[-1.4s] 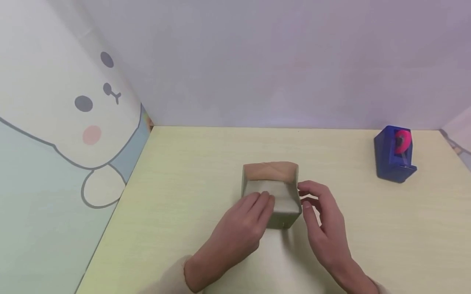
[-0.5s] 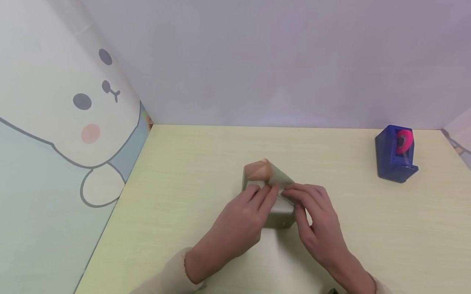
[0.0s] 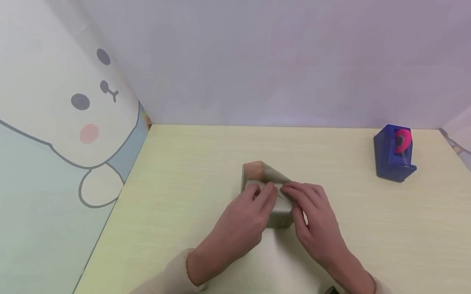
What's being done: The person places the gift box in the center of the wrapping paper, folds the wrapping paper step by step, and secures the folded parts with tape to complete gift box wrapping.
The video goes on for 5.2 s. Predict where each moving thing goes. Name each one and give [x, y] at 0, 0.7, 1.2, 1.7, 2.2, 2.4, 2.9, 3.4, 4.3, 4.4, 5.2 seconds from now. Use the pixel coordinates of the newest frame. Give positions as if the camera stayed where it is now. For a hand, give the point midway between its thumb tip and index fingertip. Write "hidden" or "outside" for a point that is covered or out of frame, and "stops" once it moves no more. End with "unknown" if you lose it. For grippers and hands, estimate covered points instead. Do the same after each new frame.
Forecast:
right hand: [291, 197] [301, 194] [298, 198] [298, 196] [304, 213] [300, 202] [301, 201] [301, 205] [281, 179] [274, 174] [281, 169]

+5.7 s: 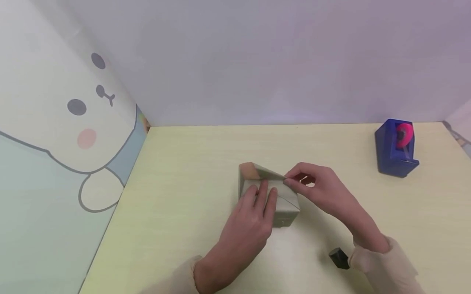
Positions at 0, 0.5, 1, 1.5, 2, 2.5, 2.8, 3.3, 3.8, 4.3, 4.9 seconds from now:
right hand: [287, 185] [288, 190] [290, 188] [296, 186] [294, 179] [296, 178] [293, 184] stops

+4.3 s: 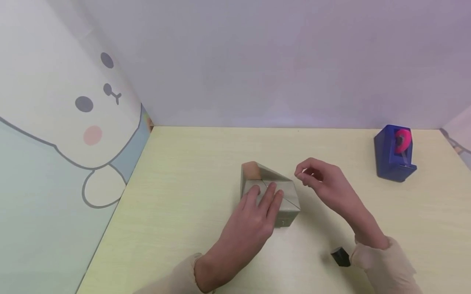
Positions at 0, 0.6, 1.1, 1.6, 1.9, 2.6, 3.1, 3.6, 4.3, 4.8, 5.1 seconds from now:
left hand: [274, 204] [274, 204] [272, 204] [233, 206] [244, 212] [250, 211] [258, 206] [261, 208] [255, 205] [255, 213] [249, 229]
right hand: [297, 180] [294, 182] [288, 196] [285, 203] [287, 204] [287, 202] [288, 202] [287, 202] [289, 197] [284, 196] [283, 198]

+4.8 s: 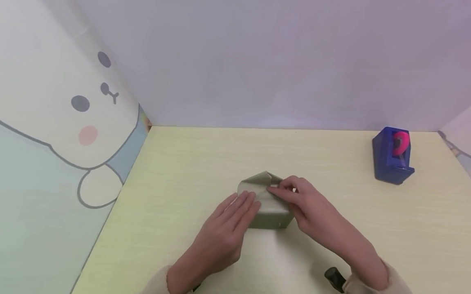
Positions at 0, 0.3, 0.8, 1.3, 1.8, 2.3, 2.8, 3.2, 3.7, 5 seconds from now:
left hand: [252, 216] [245, 232] [243, 212] [247, 212] [262, 205] [236, 180] [242, 185] [241, 188] [238, 186] [239, 197]

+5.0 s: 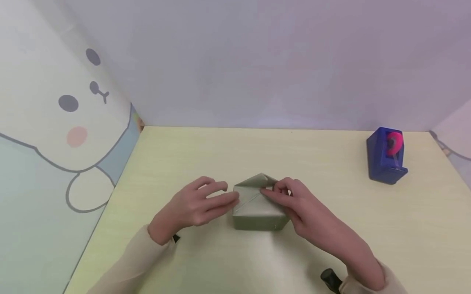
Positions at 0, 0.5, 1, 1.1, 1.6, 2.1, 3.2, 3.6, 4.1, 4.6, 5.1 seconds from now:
left hand: [234, 200] [234, 188] [231, 180] [235, 185] [248, 189] [262, 189] [258, 188] [256, 203] [254, 204] [253, 207] [246, 203]
right hand: [275, 200] [276, 201] [276, 201] [276, 201] [276, 201] [276, 193] [262, 191] [264, 195] [262, 203] [259, 209] [260, 210]

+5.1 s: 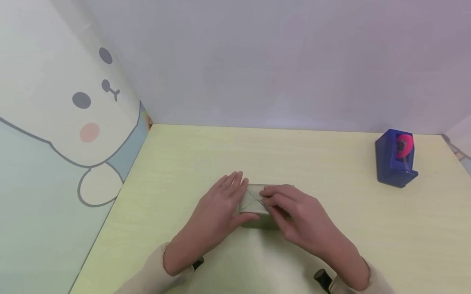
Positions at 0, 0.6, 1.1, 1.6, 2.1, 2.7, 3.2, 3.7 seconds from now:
left hand: [253, 202] [257, 208] [263, 211] [264, 212] [264, 212] [263, 216] stops
right hand: [266, 209] [264, 216] [293, 196] [276, 209] [273, 225] [283, 220] [295, 200] [374, 177]

